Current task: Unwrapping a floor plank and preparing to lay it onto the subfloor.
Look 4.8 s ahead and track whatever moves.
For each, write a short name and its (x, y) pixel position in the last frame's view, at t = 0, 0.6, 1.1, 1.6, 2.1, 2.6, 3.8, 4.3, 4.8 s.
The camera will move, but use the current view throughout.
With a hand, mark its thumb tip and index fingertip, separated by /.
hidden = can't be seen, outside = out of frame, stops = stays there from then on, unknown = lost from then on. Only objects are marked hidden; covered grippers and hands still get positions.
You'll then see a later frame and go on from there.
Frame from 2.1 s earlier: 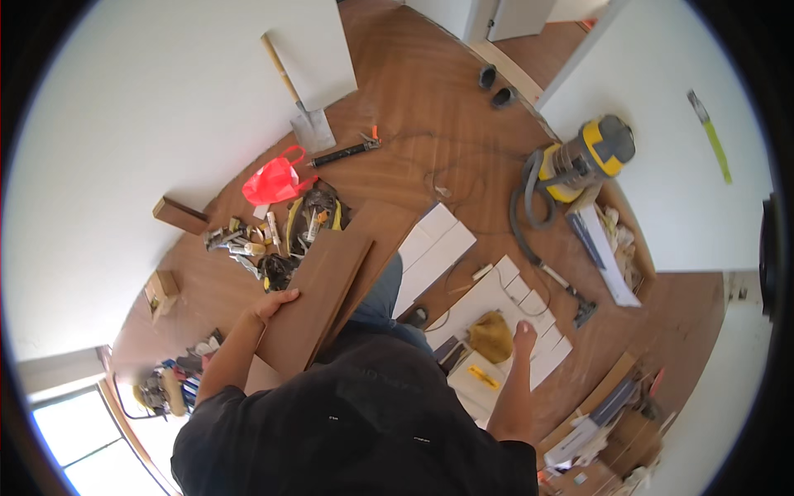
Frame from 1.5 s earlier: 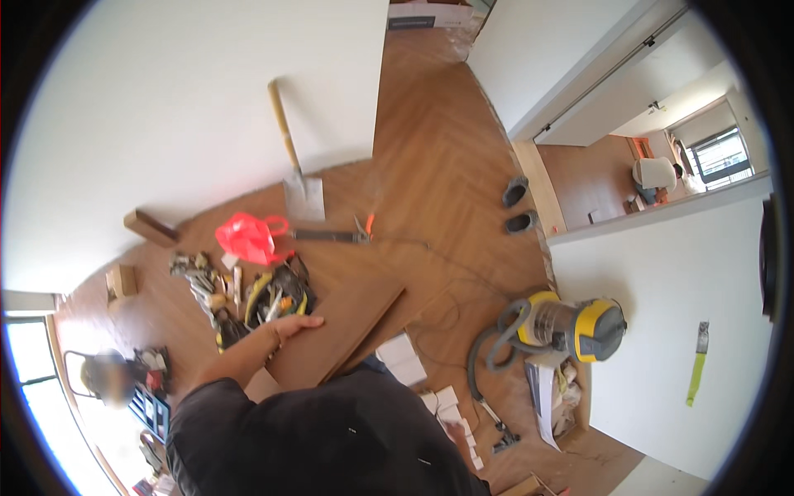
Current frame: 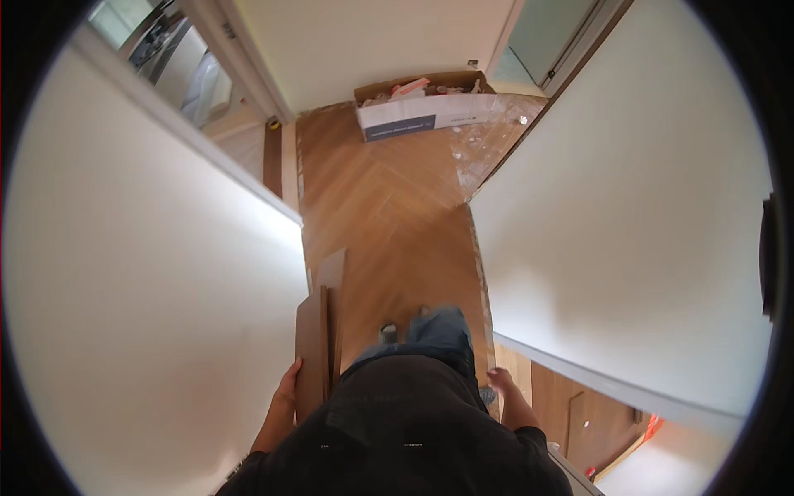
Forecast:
short brown floor plank: (311, 353) (366, 150) (440, 67) (518, 59) (581, 73) (616, 88) (665, 125) (689, 152) (700, 187)
medium-length brown floor plank: (334, 310) (392, 134) (467, 72) (538, 72) (596, 88) (624, 102) (670, 138) (693, 165) (699, 172)
left hand: (298, 358)/(313, 359) (351, 157)/(358, 165) (427, 63)/(431, 76) (511, 50)/(509, 59) (575, 67)/(575, 76) (612, 81)/(610, 89) (663, 121)/(662, 125) (689, 148)/(685, 150) (700, 184)/(696, 181)
right hand: (482, 376)/(486, 372) (475, 117)/(474, 121) (532, 142)/(531, 150) (562, 118)/(560, 123) (597, 117)/(595, 122) (627, 127)/(623, 131) (671, 161)/(668, 164) (684, 179)/(681, 180) (693, 193)/(690, 193)

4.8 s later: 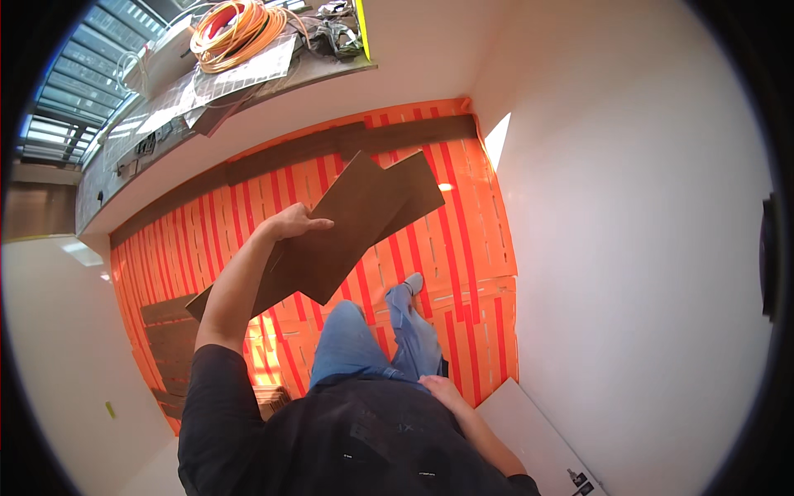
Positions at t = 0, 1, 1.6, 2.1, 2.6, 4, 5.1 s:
short brown floor plank: (345, 228) (429, 149) (341, 123) (313, 188) stops
medium-length brown floor plank: (285, 267) (394, 175) (389, 155) (389, 155) (395, 156) (381, 152) (413, 142)
left hand: (329, 224)/(314, 222) (433, 159)/(424, 162) (332, 166)/(325, 164) (308, 220)/(304, 223) (329, 191)/(328, 196) (347, 167)/(343, 170) (365, 159)/(360, 152)
right hand: (421, 377)/(420, 384) (445, 233)/(442, 233) (438, 182)/(436, 185) (433, 163)/(432, 169) (434, 178)/(433, 179) (453, 168)/(449, 170) (461, 138)/(448, 136)

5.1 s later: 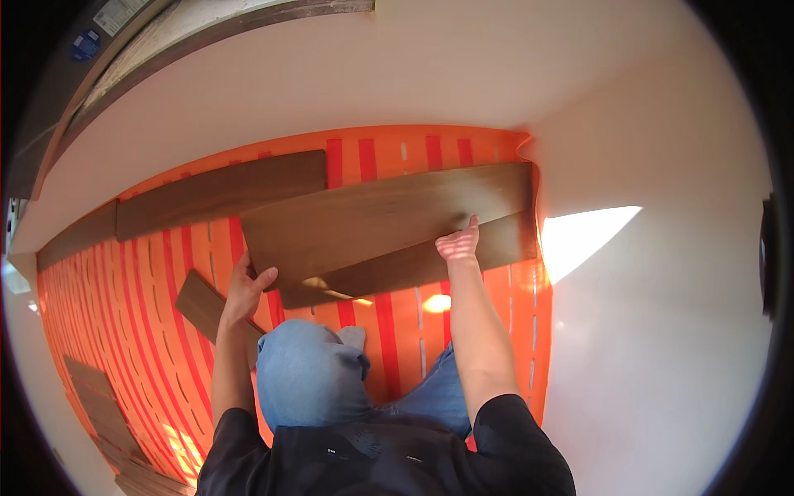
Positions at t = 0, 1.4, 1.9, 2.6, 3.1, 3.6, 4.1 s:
long brown floor plank with printed tan underside: (387, 218) (573, 388) (497, 368) (400, 366) (363, 342) (373, 368) (361, 354)
left hand: (276, 269)/(268, 244) (289, 249)/(277, 204) (317, 234)/(325, 219) (239, 213)/(240, 186) (228, 232)/(227, 196) (258, 291)/(261, 239) (262, 267)/(233, 247)
right hand: (469, 212)/(448, 209) (653, 377)/(625, 385) (646, 438)/(599, 447) (546, 391)/(524, 414) (515, 420)/(498, 429) (440, 326)/(407, 270) (293, 247)/(295, 233)

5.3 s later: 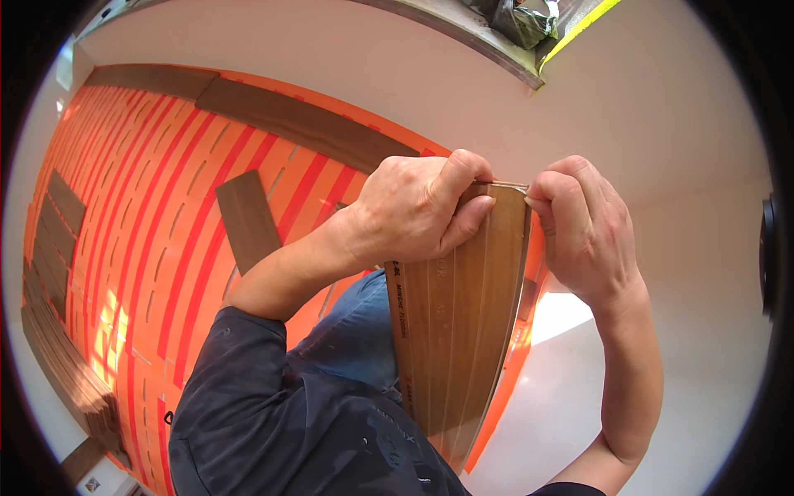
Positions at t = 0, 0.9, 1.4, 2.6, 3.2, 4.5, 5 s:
long brown floor plank with printed tan underside: (457, 304) (458, 304) (460, 305) (462, 320) (461, 317) (468, 304) (647, 397)
clear plastic wrapping film: (519, 190) (523, 186) (525, 194) (517, 221) (516, 208) (496, 213) hidden
left hand: (482, 199)/(476, 174) (485, 199)/(481, 172) (488, 204)/(484, 175) (491, 235)/(485, 188) (490, 228)/(478, 191) (481, 228)/(474, 177) (683, 201)/(686, 122)
right hand: (542, 190)/(548, 194) (552, 198)/(549, 200) (550, 210)/(553, 208) (549, 234)/(568, 251) (533, 225)/(555, 224) (506, 330)/(508, 303) (638, 451)/(672, 424)

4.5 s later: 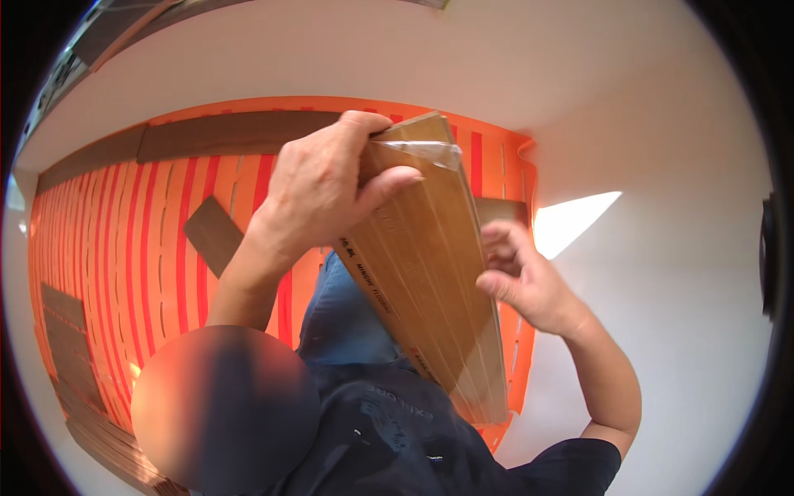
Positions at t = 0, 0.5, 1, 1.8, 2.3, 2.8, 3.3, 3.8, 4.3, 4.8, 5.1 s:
long brown floor plank with printed tan underside: (428, 260) (671, 314) (683, 321) (645, 267) (663, 290) (657, 299) (665, 304) (658, 300) (666, 297) (667, 307) (674, 319)
clear plastic wrapping film: (424, 153) hidden hidden (714, 285) (734, 270) (733, 290) (730, 303) (727, 285) (718, 293) (659, 294) (664, 308)
left hand: (411, 175)/(381, 124) (642, 62)/outside (720, 334)/(728, 255) (615, 278)/(610, 233) (741, 234)/(735, 171) (765, 237)/(733, 210) (765, 249)/(729, 219) unknown
right hand: (481, 277)/(481, 243) (674, 382)/(708, 340) (639, 322)/(664, 305) (712, 358)/(740, 379) (731, 303)/(727, 319) (724, 324)/(723, 342) (716, 336)/(718, 360) (724, 308)/(720, 319) (715, 317)/(720, 317) (659, 348)/(659, 367) (664, 355)/(662, 381)

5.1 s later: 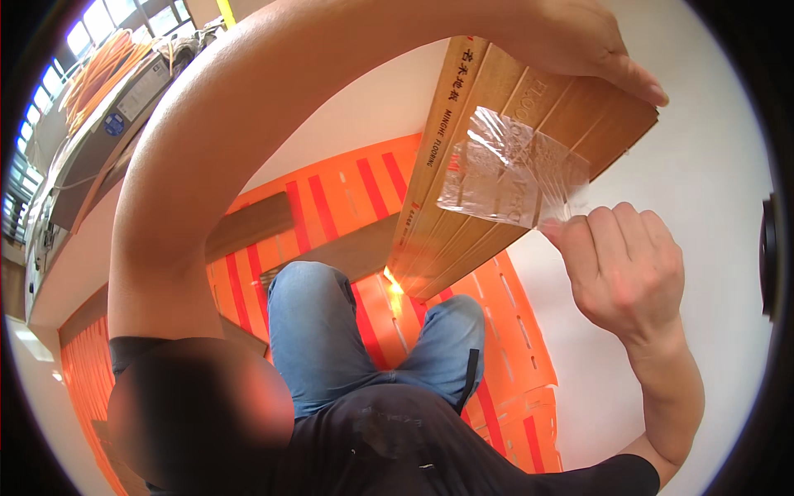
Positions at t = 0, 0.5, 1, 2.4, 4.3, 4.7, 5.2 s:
long brown floor plank with printed tan underside: (499, 167) (505, 188) (496, 195) (473, 173) (341, 160) (327, 152) (339, 144)
clear plastic wrapping film: (511, 171) (557, 181) (547, 185) (502, 120) (264, 57) (256, 86) (259, 82)
left hand: (663, 127)/(601, 96) (670, 147)/(601, 102) (652, 129)/(575, 87) (564, 53)/(485, 19) outside outside/(213, 12) outside/(226, 2)
right hand: (566, 220)/(593, 251) (618, 168)/(641, 184) (635, 187)/(637, 193) (583, 272)/(588, 285) (593, 367)/(586, 363) (441, 249)/(438, 241) (416, 227)/(413, 224)

